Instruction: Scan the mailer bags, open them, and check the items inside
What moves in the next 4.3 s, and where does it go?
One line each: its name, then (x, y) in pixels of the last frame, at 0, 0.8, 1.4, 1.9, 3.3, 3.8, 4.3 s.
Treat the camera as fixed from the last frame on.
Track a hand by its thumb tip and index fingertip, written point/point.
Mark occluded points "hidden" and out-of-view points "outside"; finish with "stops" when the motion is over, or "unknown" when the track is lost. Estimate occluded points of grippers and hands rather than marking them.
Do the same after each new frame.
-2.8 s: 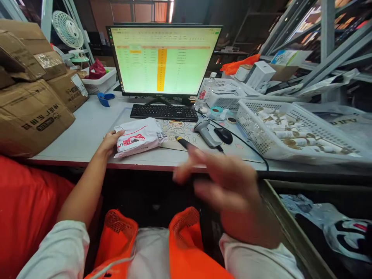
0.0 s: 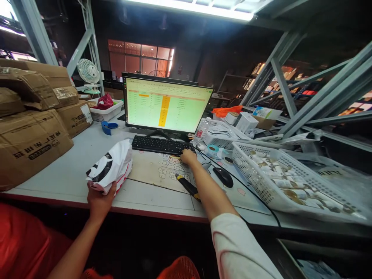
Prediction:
white printed mailer bag: hidden (133, 166) (134, 167) (149, 184) (140, 238) hidden hidden
small white product box: hidden hidden hidden hidden hidden (143, 202) (143, 168)
black and yellow utility knife: (188, 186) (179, 171) (162, 178) hidden (196, 189) stops
right hand: (182, 157)/(182, 153) (181, 175)/(175, 165) (165, 178)/(160, 176) (174, 171)/(170, 164) (148, 225)/(161, 234) unknown

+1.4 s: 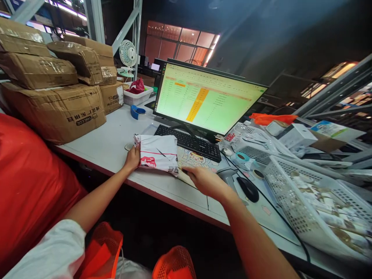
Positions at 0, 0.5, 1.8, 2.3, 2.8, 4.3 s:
white printed mailer bag: (157, 153) (170, 172) (159, 214) hidden hidden hidden
small white product box: hidden hidden hidden (164, 185) (167, 156) (167, 157)
black and yellow utility knife: (185, 170) hidden (215, 191) stops
left hand: (138, 143)/(142, 148) (164, 164)/(166, 160) unknown
right hand: (187, 171)/(181, 168) (197, 167)/(194, 160) (168, 206)/(177, 218) unknown

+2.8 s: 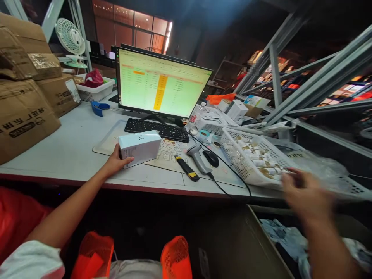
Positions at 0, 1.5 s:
left hand: (133, 155)/(127, 143) (128, 148)/(127, 147)
right hand: (273, 170)/(272, 166) (191, 154)/(198, 154)

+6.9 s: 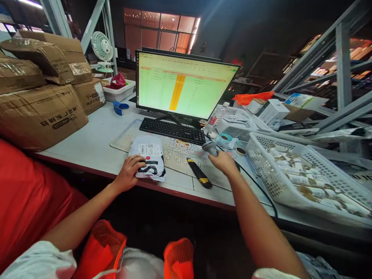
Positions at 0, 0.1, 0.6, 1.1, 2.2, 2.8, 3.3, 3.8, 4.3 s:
white printed mailer bag: (148, 157) (147, 158) (146, 158) (117, 136) (115, 135) (136, 147) (138, 149) (141, 150) (141, 153)
grey barcode scanner: hidden (208, 139) (159, 131) (207, 158) hidden (203, 160) stops
black and yellow utility knife: (199, 173) (199, 173) (199, 173) (199, 173) (199, 173) (195, 167) (129, 136) (192, 164) hidden
left hand: (138, 172)/(146, 167) (139, 171)/(146, 166) (134, 172)/(145, 166) (107, 146)/(110, 146) (109, 147)/(111, 147) (118, 151)/(121, 153) unknown

